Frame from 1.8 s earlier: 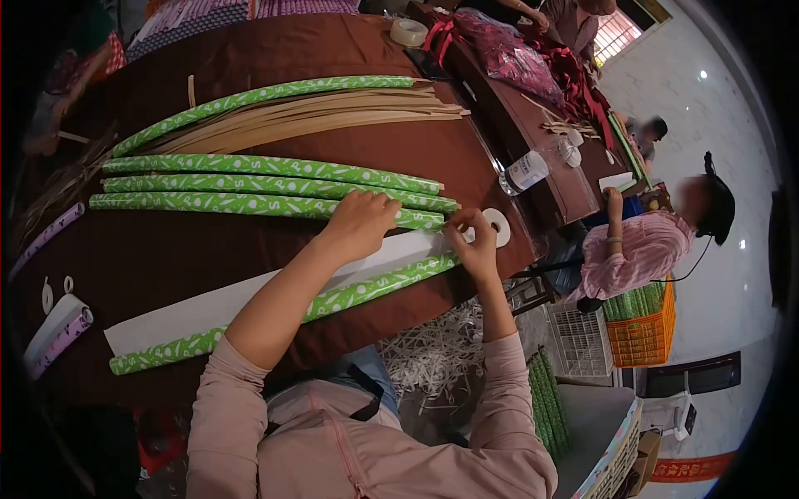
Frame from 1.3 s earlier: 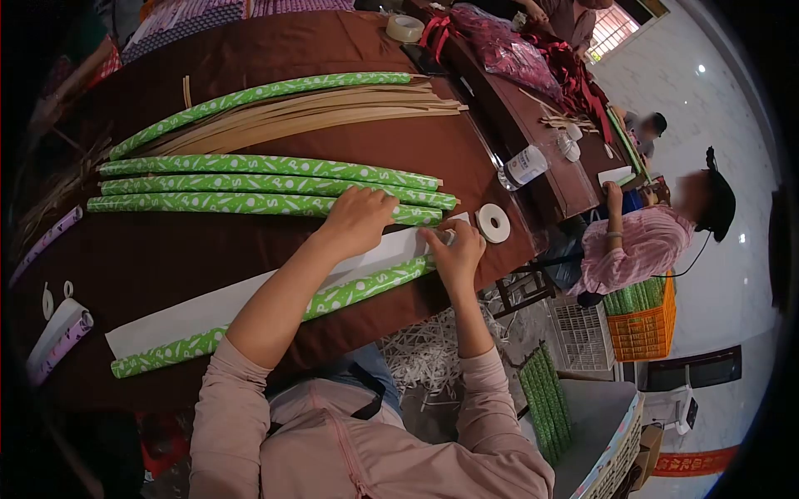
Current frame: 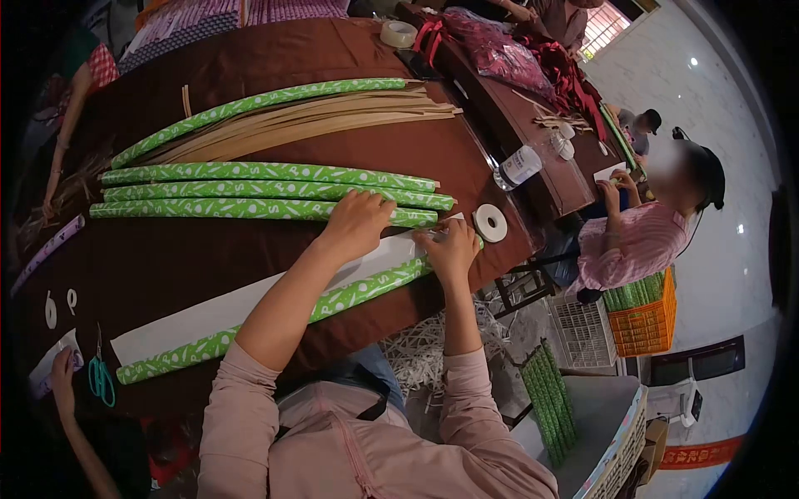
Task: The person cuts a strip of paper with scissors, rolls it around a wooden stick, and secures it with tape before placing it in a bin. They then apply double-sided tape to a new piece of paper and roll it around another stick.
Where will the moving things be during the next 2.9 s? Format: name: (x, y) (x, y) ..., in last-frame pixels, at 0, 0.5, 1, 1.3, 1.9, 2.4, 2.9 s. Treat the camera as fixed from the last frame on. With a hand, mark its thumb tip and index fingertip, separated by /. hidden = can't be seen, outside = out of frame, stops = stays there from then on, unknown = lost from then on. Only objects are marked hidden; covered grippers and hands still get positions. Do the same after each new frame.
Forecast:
bunch of green patterned paper rolls: (275, 191) (272, 190) (269, 188) (268, 188) (238, 174) (254, 168) (410, 137)
partly rolled green wrapping paper sheet: (303, 308) (301, 307) (294, 309) (291, 308) (282, 309) (304, 308) (343, 271)
left hand: (382, 223)/(389, 207) (382, 211)/(388, 195) (381, 209)/(385, 190) (381, 207)/(388, 188) (354, 193)/(379, 164) (408, 292)/(404, 263) (396, 286)/(399, 264)
right hand: (417, 237)/(440, 227) (420, 235)/(438, 232) (429, 242)/(437, 234) (449, 222)/(450, 213) (413, 165)/(404, 130) (364, 184)/(342, 134) (468, 152)/(463, 105)

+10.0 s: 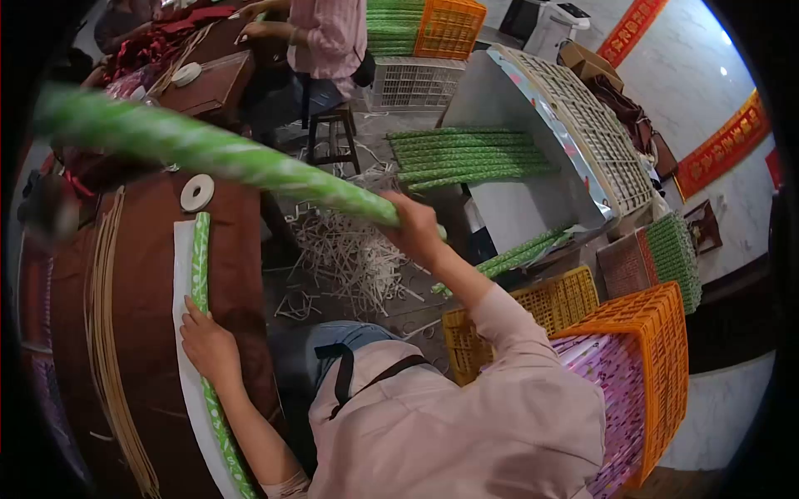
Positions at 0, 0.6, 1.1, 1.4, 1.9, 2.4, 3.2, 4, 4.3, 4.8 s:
green patterned paper roll: (268, 168) (485, 257) (497, 230) (493, 217) (490, 202) (487, 197) (481, 192) stops
green patterned paper roll: hidden (455, 164) (455, 164) (455, 164) (455, 164) (455, 164) (428, 221) (452, 183) (454, 195) (459, 200)
partly rolled green wrapping paper sheet: (202, 368) (194, 326) (192, 335) (194, 333) (189, 332) (187, 338) (188, 327) (191, 327) (198, 325) (204, 344)
left hand: (205, 317)/(185, 298) (198, 321)/(182, 297) (193, 328)/(179, 304) (193, 328)/(180, 304) (192, 331)/(179, 308) (188, 337)/(175, 316) (192, 337)/(182, 314) (196, 327)/(181, 303) (199, 323)/(185, 297) (204, 327)/(188, 296)
right hand: (370, 229)/(375, 198) (477, 250)/(484, 262) (484, 223)/(486, 235) (485, 204)/(495, 225) (483, 195)/(491, 204) (486, 190)/(496, 203) (470, 217)/(471, 218) (513, 201)/(509, 208) (515, 205)/(513, 211) (503, 192)/(501, 197)

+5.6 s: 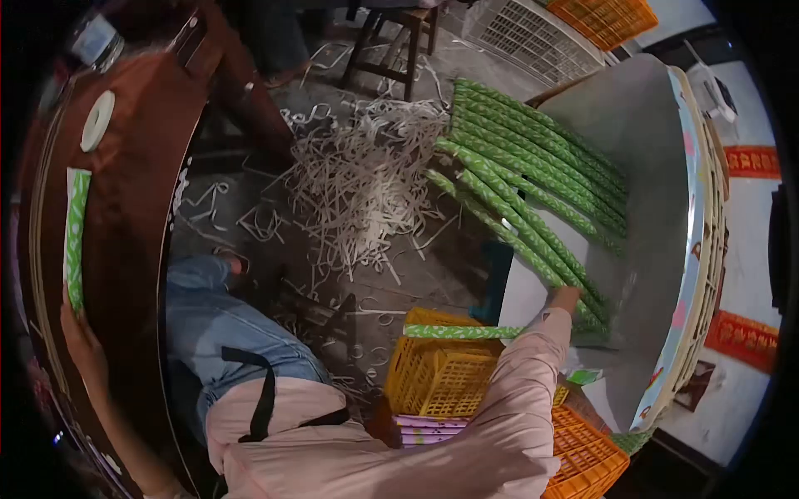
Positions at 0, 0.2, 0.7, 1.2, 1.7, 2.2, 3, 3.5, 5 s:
green patterned paper roll: (522, 247) (532, 247) (528, 253) (528, 238) (530, 238) (534, 243) (481, 438) hidden hidden
partly rolled green wrapping paper sheet: (75, 306) (76, 307) (73, 302) (67, 300) (74, 303) (74, 302) (81, 370) (95, 390) (97, 362)
left hand: (77, 311)/(68, 284) (77, 310)/(68, 283) (73, 309)/(66, 281) (70, 309)/(62, 284) (76, 311)/(67, 282) (77, 305)/(67, 280) (84, 317)/(65, 296) (101, 374)/(73, 360) (155, 473)/(143, 463)
right hand: (580, 283)/(566, 283) (588, 286)/(578, 287) (575, 286)/(572, 286) (576, 266)/(584, 280) (576, 264)/(579, 285) (576, 264)/(586, 282) (85, 310)/(63, 287) (81, 300)/(64, 289) (65, 225)/(70, 217)

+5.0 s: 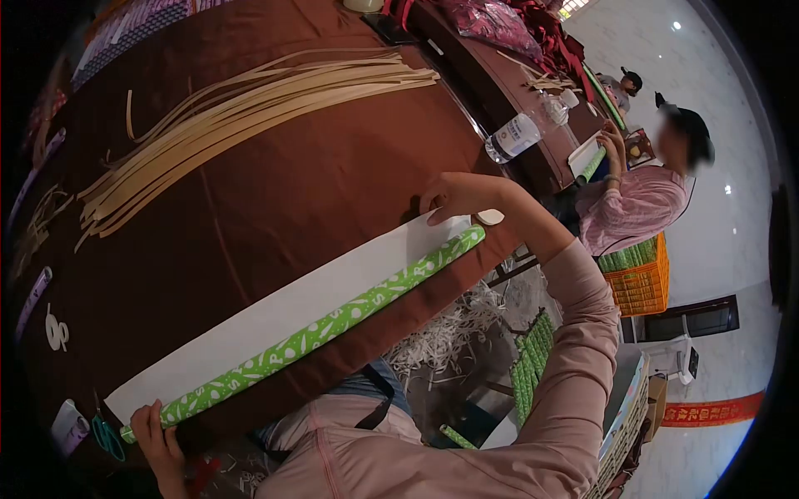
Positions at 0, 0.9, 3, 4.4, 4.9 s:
partly rolled green wrapping paper sheet: (312, 322) (314, 319) (270, 343) (197, 387) (237, 361)
long brown paper strip: hidden hidden hidden (170, 168) outside
left hand: (166, 427)/(155, 406) (161, 424)/(156, 403) (175, 426)/(157, 402) (181, 422)/(160, 405) (181, 418)/(164, 404)
right hand: (431, 224)/(422, 216) (431, 219)/(431, 182) (467, 208)/(462, 201) (116, 228)/(119, 221) (142, 3)/outside

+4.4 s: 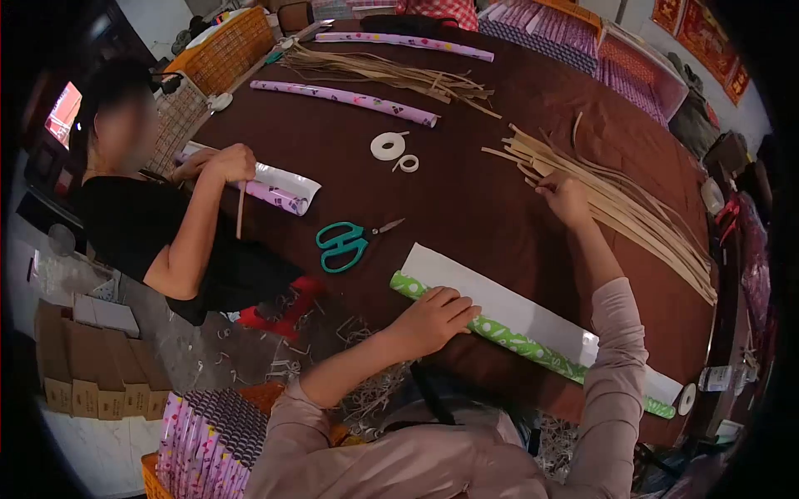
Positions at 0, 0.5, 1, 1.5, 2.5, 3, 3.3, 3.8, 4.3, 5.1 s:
partly rolled green wrapping paper sheet: (531, 337) (561, 352) (580, 360) (575, 354) (527, 329) (513, 315) (512, 309) (502, 305) stops
long brown paper strip: (612, 215) (708, 153) hidden hidden (474, 301) (485, 306) stops
left hand: (463, 332)/(477, 310) (471, 331)/(489, 315) (466, 329)/(487, 316) (461, 317)/(485, 308) (467, 338)/(471, 320) (435, 300)/(426, 278) (437, 297)/(425, 278) (440, 298)/(425, 280) stops
right hand: (540, 189)/(544, 187) (699, 145)/(701, 155) unknown

